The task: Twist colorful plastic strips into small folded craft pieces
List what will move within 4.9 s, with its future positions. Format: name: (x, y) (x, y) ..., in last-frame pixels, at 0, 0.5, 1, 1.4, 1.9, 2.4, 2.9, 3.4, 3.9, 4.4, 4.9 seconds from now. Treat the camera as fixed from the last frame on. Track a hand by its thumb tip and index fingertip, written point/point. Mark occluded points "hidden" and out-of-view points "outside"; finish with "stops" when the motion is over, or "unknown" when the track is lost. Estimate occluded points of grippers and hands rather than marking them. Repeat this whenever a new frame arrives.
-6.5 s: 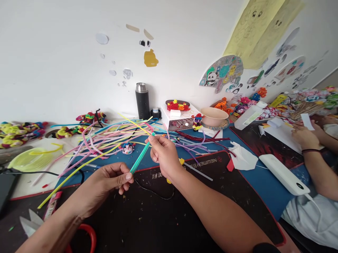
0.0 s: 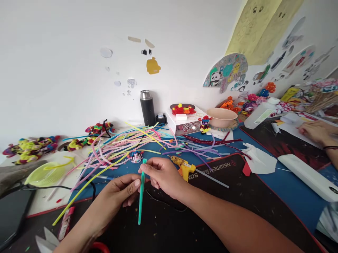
teal pipe cleaner strip: (142, 192) (139, 190) (120, 170) (118, 170) (117, 169) (112, 170) (126, 186) (126, 190) (131, 178) (129, 179) (131, 182)
left hand: (148, 183)/(141, 192) (142, 184)/(137, 186) (118, 168)/(117, 170) (119, 164)/(115, 168) (117, 167)/(113, 169) (113, 166)/(107, 170) (124, 176)/(118, 176) (131, 181)/(125, 187) (131, 178)/(129, 183) (131, 181)/(127, 187) (138, 190)/(130, 194)
right hand: (137, 165)/(142, 173) (134, 170)/(135, 178) (131, 177)/(138, 183) (132, 174)/(138, 179) (132, 175)/(136, 177) (133, 175)/(133, 185) (127, 191)/(125, 180) (126, 195)/(121, 196) (127, 187)/(136, 189) (126, 193)/(138, 190) (127, 199)/(137, 195)

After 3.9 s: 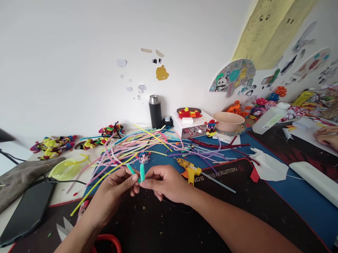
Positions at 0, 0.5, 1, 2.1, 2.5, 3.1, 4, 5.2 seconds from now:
teal pipe cleaner strip: (140, 176) (139, 177) (140, 180) (146, 185) (147, 184) stops
left hand: (141, 175)/(138, 181) (141, 178)/(137, 184) (146, 188)/(139, 191) (149, 186)/(147, 194) (151, 181)/(149, 197) (156, 189)/(145, 200) (153, 187)/(145, 199) (148, 182)/(152, 189)
right hand: (137, 184)/(144, 187) (136, 189)/(146, 188) (138, 194)/(146, 193) (140, 181)/(145, 186) (146, 168)/(148, 178) (146, 168)/(145, 177) (146, 166)/(146, 174) (148, 164)/(148, 175)

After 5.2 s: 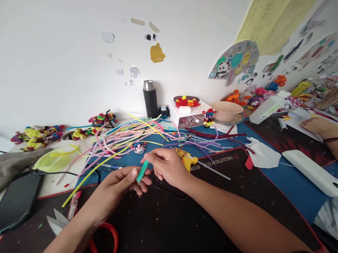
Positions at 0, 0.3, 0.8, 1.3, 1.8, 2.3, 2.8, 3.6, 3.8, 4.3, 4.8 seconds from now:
teal pipe cleaner strip: (143, 171) (141, 181) (127, 163) (129, 161) (128, 165) (127, 165) (130, 166) (134, 174) (135, 179) (137, 189) (140, 174)
left hand: (143, 172)/(148, 178) (148, 181)/(148, 180) (134, 164)/(130, 168) (137, 163)/(134, 168) (134, 164)/(131, 169) (135, 167)/(132, 171) (136, 166)/(133, 168) (147, 185)/(142, 186) (145, 188)/(141, 191) (139, 194)/(137, 202) (144, 175)/(145, 186)
right hand: (142, 154)/(143, 165) (135, 163)/(139, 174) (135, 163)/(132, 167) (136, 169)/(137, 176) (134, 171)/(137, 180) (132, 169)/(138, 177) (132, 171)/(137, 170) (129, 177)/(142, 178) (127, 181)/(139, 177) (127, 189)/(131, 183) (132, 170)/(143, 168)

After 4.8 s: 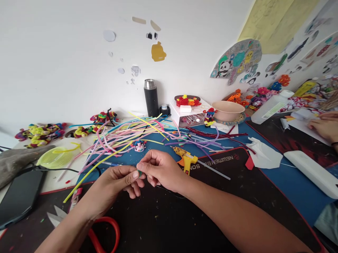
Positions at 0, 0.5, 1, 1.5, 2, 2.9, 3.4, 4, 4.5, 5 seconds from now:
teal pipe cleaner strip: (139, 172) (136, 167) (137, 174) (139, 171) (142, 170) (139, 169) (138, 164) (140, 165) (139, 166) (94, 144)
left hand: (143, 173)/(144, 184) (139, 171)/(135, 182) (142, 173)/(137, 187) (147, 172)/(142, 188) (148, 173)/(142, 185) (147, 172)/(140, 183) (142, 168)/(134, 186) (143, 170)/(134, 186) (143, 170)/(137, 185) (99, 148)/(96, 160)
right hand: (131, 167)/(142, 166) (137, 158)/(135, 164) (132, 168)/(141, 170) (131, 166)/(143, 169) (133, 164)/(145, 168) (133, 165)/(143, 167) (143, 150)/(138, 161) (138, 159)/(143, 163) (137, 159)/(139, 164) (92, 246)/(105, 219)

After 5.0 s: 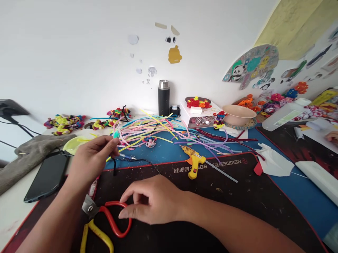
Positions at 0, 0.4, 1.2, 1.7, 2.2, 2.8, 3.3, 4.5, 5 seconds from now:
teal pipe cleaner strip: (116, 135) (111, 135) (75, 127) (129, 144) (133, 148) (115, 142) (116, 144) (124, 149) (128, 153)
red and yellow handled scissors: (95, 213) (95, 215) (122, 169) (139, 164) (145, 163) (145, 163) (141, 166) stops
left hand: (120, 139)/(117, 149) (115, 139)/(112, 149) (87, 129)/(88, 137) (131, 147)/(132, 153) (135, 152)/(136, 159) (115, 141)/(110, 156) (116, 142)/(111, 157) (122, 146)/(118, 162) (129, 151)/(127, 167)
right hand: (115, 221)/(122, 202) outside/(106, 225) (112, 195)/(127, 182) (134, 173)/(140, 170) (138, 175)/(146, 167) (151, 163)/(137, 166) (152, 169)/(132, 167) (139, 173)/(133, 171) (136, 174)/(133, 171)

